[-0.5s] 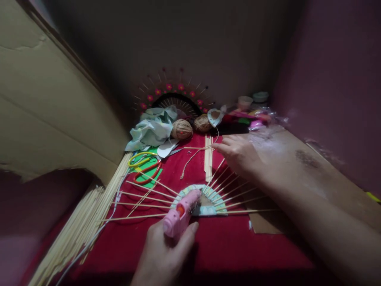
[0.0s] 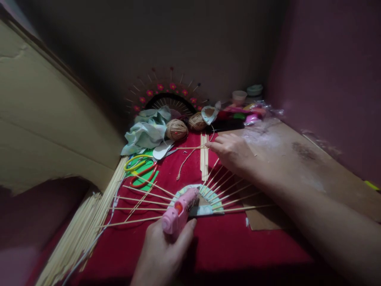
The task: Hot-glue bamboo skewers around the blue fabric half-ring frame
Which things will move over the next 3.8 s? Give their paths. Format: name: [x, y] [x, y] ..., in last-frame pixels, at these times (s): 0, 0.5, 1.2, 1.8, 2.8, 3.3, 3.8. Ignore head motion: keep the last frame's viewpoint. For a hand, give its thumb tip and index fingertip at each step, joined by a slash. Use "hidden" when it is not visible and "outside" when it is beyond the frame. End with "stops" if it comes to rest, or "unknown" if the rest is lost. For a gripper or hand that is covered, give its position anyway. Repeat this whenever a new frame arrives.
pink hot glue gun: [180, 209] [179, 210] [178, 211] [179, 211] [177, 214] [176, 219] [179, 209]
bamboo skewer: [195, 148] [195, 148] [194, 148] [193, 150] [194, 153] [199, 161] [198, 159]
right hand: [217, 146]/[208, 147] [216, 146]/[208, 150] [215, 148]/[208, 150] [214, 148]/[207, 151] [215, 148]/[209, 153] [212, 155]/[208, 158] [216, 152]/[205, 151]

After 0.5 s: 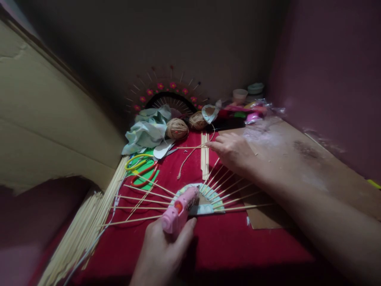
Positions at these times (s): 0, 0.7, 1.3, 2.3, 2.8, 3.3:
pink hot glue gun: [180, 209] [178, 210] [180, 210] [177, 213] [176, 218] [180, 208]
bamboo skewer: [195, 147] [194, 147] [193, 149] [195, 152] [199, 160] [198, 158]
right hand: [217, 145]/[208, 149] [216, 146]/[208, 149] [215, 147]/[207, 150] [215, 147]/[209, 152] [212, 154]/[208, 157] [216, 151]/[205, 150]

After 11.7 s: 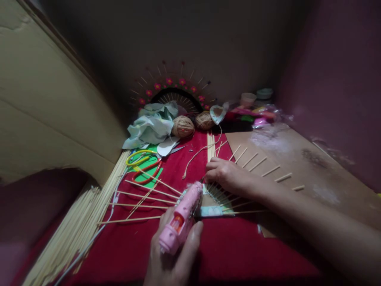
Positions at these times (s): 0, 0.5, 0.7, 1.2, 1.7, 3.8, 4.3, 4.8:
pink hot glue gun: [182, 216] [182, 217] [182, 217] [181, 218] [182, 218] hidden hidden [142, 243]
bamboo skewer: [215, 159] [215, 160] [215, 160] [216, 163] [216, 163] [207, 152] [202, 160] [201, 162]
right hand: [206, 180]/[209, 187] [207, 180]/[210, 189] [210, 177]/[207, 185] [218, 196]/[213, 202] [221, 194]/[211, 194] [207, 154]/[210, 159] [202, 156]/[203, 158] [202, 155]/[199, 160]

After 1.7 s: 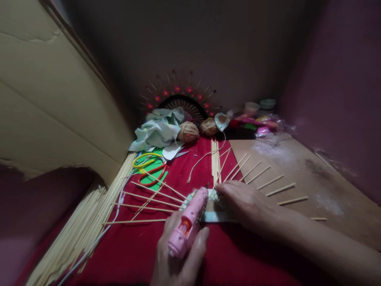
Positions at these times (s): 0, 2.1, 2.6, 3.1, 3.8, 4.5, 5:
pink hot glue gun: [188, 222] hidden hidden [150, 244] [153, 242] [155, 240] [161, 233]
bamboo skewer: [222, 168] [211, 158] [206, 165] [206, 167] [204, 174] [198, 175] [199, 175]
right hand: [226, 199]/[216, 199] [211, 159]/[214, 164] [206, 161]/[208, 164] [208, 161]/[204, 165] [203, 173]/[201, 175] [207, 172]/[208, 174] [195, 176]/[198, 175]

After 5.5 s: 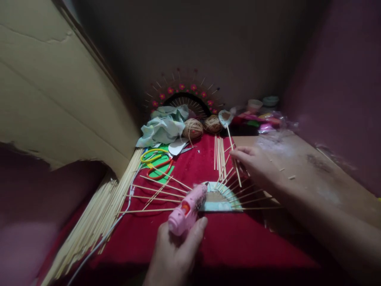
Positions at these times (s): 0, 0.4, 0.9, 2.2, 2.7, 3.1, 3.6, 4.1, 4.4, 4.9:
pink hot glue gun: [188, 208] [193, 202] [196, 201] [197, 204] [197, 204] [197, 206] [195, 211] [197, 207] [195, 212] [195, 216]
bamboo skewer: [234, 155] [236, 153] [232, 147] [230, 145] stops
left hand: [206, 214]/[203, 203] [207, 208]/[204, 197] [213, 207]/[207, 188] [213, 210]/[207, 190] [213, 210]/[208, 191] [214, 212]/[207, 192] [213, 216]/[206, 194] [212, 215]/[207, 194] [214, 219]/[206, 197] [213, 221]/[207, 203]
right hand: [229, 152]/[236, 164] [231, 157]/[239, 170] [231, 161]/[237, 172] stops

